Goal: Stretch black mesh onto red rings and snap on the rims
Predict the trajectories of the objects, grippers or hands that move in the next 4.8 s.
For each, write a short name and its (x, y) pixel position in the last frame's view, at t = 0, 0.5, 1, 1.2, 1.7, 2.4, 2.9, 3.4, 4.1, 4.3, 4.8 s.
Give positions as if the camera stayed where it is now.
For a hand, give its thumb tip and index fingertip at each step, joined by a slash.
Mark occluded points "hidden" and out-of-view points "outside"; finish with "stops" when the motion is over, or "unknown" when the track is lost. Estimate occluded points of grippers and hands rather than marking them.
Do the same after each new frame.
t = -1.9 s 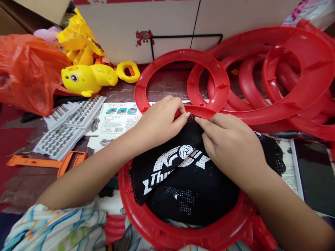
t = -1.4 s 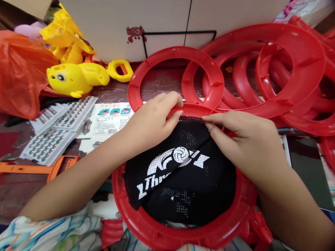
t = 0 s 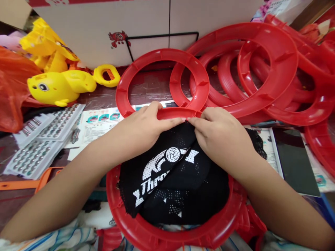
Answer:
large red plastic ring: (177, 180) (174, 175) (176, 179) (178, 177) (168, 177) (170, 177) (172, 177) stops
black mesh with white logo: (165, 167) (161, 164) (159, 172) (161, 169) (152, 173) (158, 173) (160, 173) (160, 173) (164, 173) (164, 174) (166, 173)
left hand: (162, 123)/(181, 119) (157, 111)/(172, 90) (167, 109)/(156, 105) (169, 123)/(158, 114) (162, 114)/(167, 103) (169, 115)/(164, 120) (168, 113)/(163, 120) (165, 112)/(169, 109) (167, 116)/(172, 110) (169, 118)/(176, 112) (171, 127)/(186, 118)
right hand: (198, 123)/(190, 124) (189, 137)/(186, 116) (197, 133)/(181, 130) (197, 131)/(182, 128) (181, 136)/(176, 134) (185, 128)/(178, 121) (186, 127)/(178, 118) (197, 118)/(188, 112) (198, 112)/(190, 101) (198, 113)/(188, 102) (199, 112)/(189, 105)

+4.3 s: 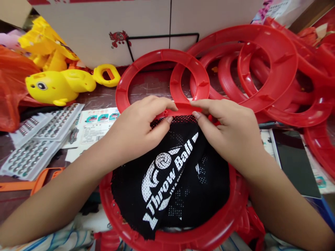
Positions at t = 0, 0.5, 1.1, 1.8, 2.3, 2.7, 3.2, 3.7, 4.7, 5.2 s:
large red plastic ring: (174, 178) (174, 178) (171, 164) (163, 145) (151, 147) (162, 167) (179, 178) (177, 177) (165, 177) (164, 177)
black mesh with white logo: (164, 174) (166, 174) (147, 168) (138, 162) (139, 179) (158, 175) (171, 172) (171, 175) stops
left hand: (169, 117)/(177, 111) (171, 127)/(186, 117) (141, 101)/(145, 64) (106, 93)/(94, 41) (72, 93)/(50, 27) unknown
right hand: (199, 112)/(188, 101) (200, 112)/(189, 105) (175, 156)/(190, 154) (166, 157)/(155, 135) (170, 178)/(170, 169) (211, 135)/(198, 98) (178, 131)/(176, 109) (171, 130)/(189, 133) (173, 123)/(161, 122) (170, 124)/(159, 120)

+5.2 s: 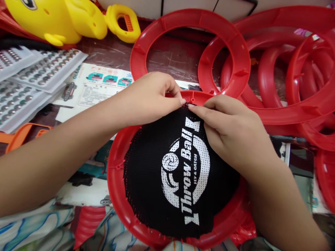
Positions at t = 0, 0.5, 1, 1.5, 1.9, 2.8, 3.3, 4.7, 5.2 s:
large red plastic ring: (179, 171) (181, 172) (184, 172) (184, 172) (185, 172) (188, 175) (190, 177) (185, 176) (186, 175)
black mesh with white logo: (184, 170) (186, 170) (186, 171) (187, 169) (187, 170) (184, 169) (183, 170) (178, 169) (177, 169)
left hand: (180, 101)/(178, 107) (190, 87)/(189, 97) (202, 107)/(194, 107) (200, 101)/(194, 104) (200, 101)/(192, 105) (207, 109)/(203, 108) (204, 108)/(202, 108) (203, 88)/(203, 92) (202, 100)/(197, 105)
right hand: (203, 114)/(185, 105) (210, 108)/(206, 93) (216, 109)/(210, 89) (217, 104)/(216, 89) (219, 102)/(214, 88) (216, 127)/(217, 131) (216, 125)/(208, 112) (221, 117)/(212, 109) (229, 113)/(208, 110)

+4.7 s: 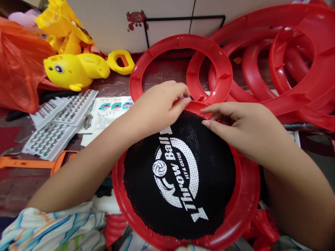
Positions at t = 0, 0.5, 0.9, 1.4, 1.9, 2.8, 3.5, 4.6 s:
large red plastic ring: (186, 177) (187, 176) (187, 177) (180, 178) (180, 179) (180, 178) (179, 177) (184, 171)
black mesh with white logo: (178, 172) (178, 171) (178, 170) (174, 172) (172, 174) (171, 172) (172, 172) (181, 167)
left hand: (186, 98)/(189, 100) (189, 108)/(186, 113) (188, 106)/(184, 110) (175, 107)/(174, 111) (179, 109)/(179, 111) (187, 109)/(184, 110) (188, 107)/(183, 111) (174, 112)/(172, 108)
right hand: (208, 119)/(199, 114) (212, 115)/(196, 115) (209, 113)/(200, 115) (207, 135)/(206, 130) (203, 125)/(196, 120) (196, 118)/(195, 102) (197, 115)/(194, 115) (202, 135)/(215, 144)

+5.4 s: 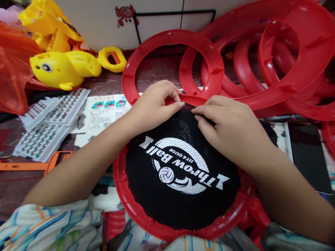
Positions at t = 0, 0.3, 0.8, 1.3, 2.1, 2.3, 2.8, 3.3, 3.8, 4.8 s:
large red plastic ring: (183, 169) (183, 168) (180, 171) (183, 171) (183, 172) (176, 172) (177, 170) stops
black mesh with white logo: (181, 165) (181, 164) (175, 167) (178, 167) (178, 167) (172, 166) (172, 163) (172, 165) (172, 164) (170, 163)
left hand: (182, 102)/(177, 105) (180, 101)/(176, 104) (170, 103)/(170, 100) (185, 107)/(180, 109) (182, 104)/(178, 108) (169, 104)/(172, 104) (185, 109)/(184, 110) (184, 102)/(178, 107) stops
right hand: (199, 115)/(193, 114) (198, 112)/(190, 111) (198, 120)/(195, 116) (200, 112)/(201, 118) (204, 110)/(204, 115) (204, 113)/(210, 121) (200, 126)/(209, 134) (199, 121)/(192, 121) (197, 117)/(190, 114) (198, 116)/(195, 118)

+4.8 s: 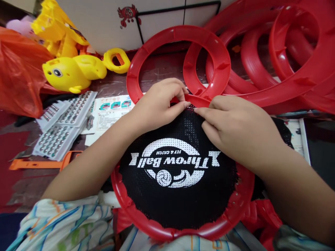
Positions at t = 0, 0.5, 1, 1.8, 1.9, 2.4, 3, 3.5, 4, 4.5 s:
large red plastic ring: (182, 169) (183, 168) (182, 167) (191, 168) (192, 168) (191, 170) (191, 168) (192, 170) (189, 170) (186, 171)
black mesh with white logo: (175, 163) (176, 162) (176, 162) (187, 164) (188, 164) (187, 167) (188, 162) (188, 163) (185, 166) (181, 166)
left hand: (185, 102)/(181, 106) (183, 101)/(179, 103) (175, 106)/(175, 104) (190, 107)/(189, 110) (189, 107)/(187, 111) (186, 117)/(179, 116) (186, 103)/(178, 105) (184, 104)/(177, 106) (170, 109)/(173, 103) (182, 108)/(182, 108)
right hand: (203, 115)/(200, 117) (204, 115)/(197, 113) (208, 128)/(215, 130) (211, 116)/(207, 115) (210, 113)/(205, 114) (201, 115)/(196, 111) (202, 105)/(193, 109) (197, 108)/(191, 110) (215, 120)/(205, 115) (212, 116)/(212, 115)

